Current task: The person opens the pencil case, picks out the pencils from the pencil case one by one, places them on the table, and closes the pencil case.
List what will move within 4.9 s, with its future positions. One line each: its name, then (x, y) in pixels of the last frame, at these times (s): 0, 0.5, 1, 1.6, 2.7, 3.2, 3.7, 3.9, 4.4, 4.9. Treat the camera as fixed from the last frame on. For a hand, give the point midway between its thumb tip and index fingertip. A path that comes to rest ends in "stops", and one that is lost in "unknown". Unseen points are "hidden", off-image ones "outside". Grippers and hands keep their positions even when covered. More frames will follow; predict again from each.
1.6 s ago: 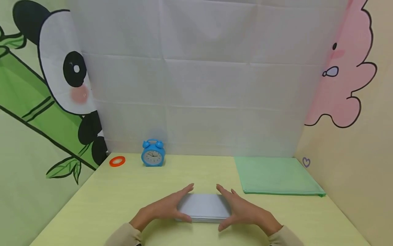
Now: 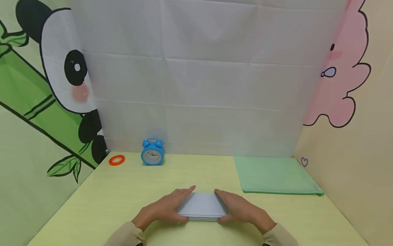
left hand: (187, 201) (188, 201) (188, 200) (177, 195) (174, 193) (178, 202) stops
right hand: (211, 203) (210, 203) (211, 202) (211, 199) (223, 180) (223, 189) (221, 191) (222, 189) (217, 187) (206, 196)

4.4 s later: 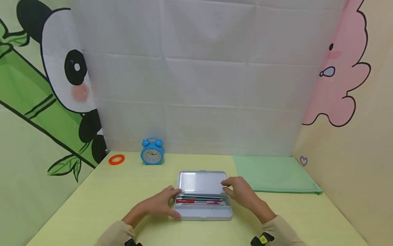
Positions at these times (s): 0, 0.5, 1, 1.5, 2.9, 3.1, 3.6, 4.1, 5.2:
dark green pencil: hidden hidden hidden (202, 193) (249, 192) (259, 196) (266, 199) (266, 196) (267, 194)
right hand: (216, 186) (205, 195) (202, 196) (200, 196) (247, 195) (257, 199) (262, 199) (262, 197) (261, 192)

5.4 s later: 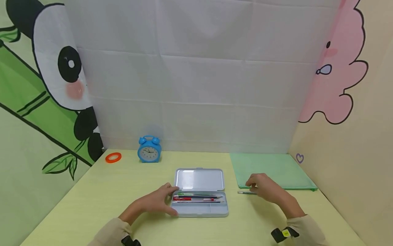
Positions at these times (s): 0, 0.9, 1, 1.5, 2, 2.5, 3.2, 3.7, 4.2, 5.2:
dark striped pencil: hidden hidden hidden hidden hidden (198, 194) (201, 189) (221, 186) (248, 190) (264, 197)
right hand: (242, 188) (202, 193) (200, 193) (194, 194) (195, 195) (192, 196) (199, 192) (219, 188) (243, 191) (258, 196)

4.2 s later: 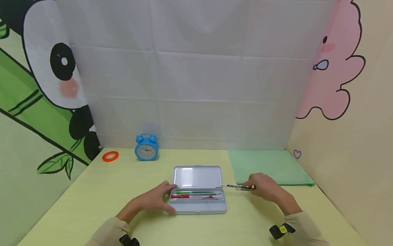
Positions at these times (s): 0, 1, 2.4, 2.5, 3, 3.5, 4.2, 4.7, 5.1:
dark striped pencil: (246, 187) (262, 195) (259, 192) (259, 192) (255, 191) stops
right hand: (241, 188) (256, 193) (257, 191) (257, 191) (247, 189) (215, 193) (202, 198) (199, 200) (199, 199)

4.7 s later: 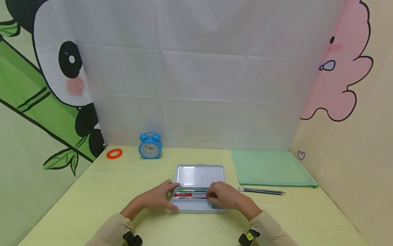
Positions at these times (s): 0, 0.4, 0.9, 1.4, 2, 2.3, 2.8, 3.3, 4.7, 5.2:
dark striped pencil: (201, 198) (201, 197) (206, 186) (224, 185) (252, 194) (260, 195) (261, 194) stops
right hand: (201, 198) (201, 198) (209, 191) (227, 190) (251, 196) (260, 197) (259, 197) (259, 196) (258, 192) (232, 189)

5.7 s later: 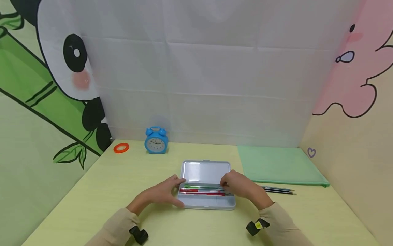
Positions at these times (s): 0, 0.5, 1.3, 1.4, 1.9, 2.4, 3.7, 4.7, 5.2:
dark green pencil: hidden (206, 186) (207, 185) (207, 184) (208, 183) (226, 182) (269, 192) stops
right hand: (216, 188) (215, 190) (215, 187) (215, 186) (215, 185) (230, 182) (270, 194) stops

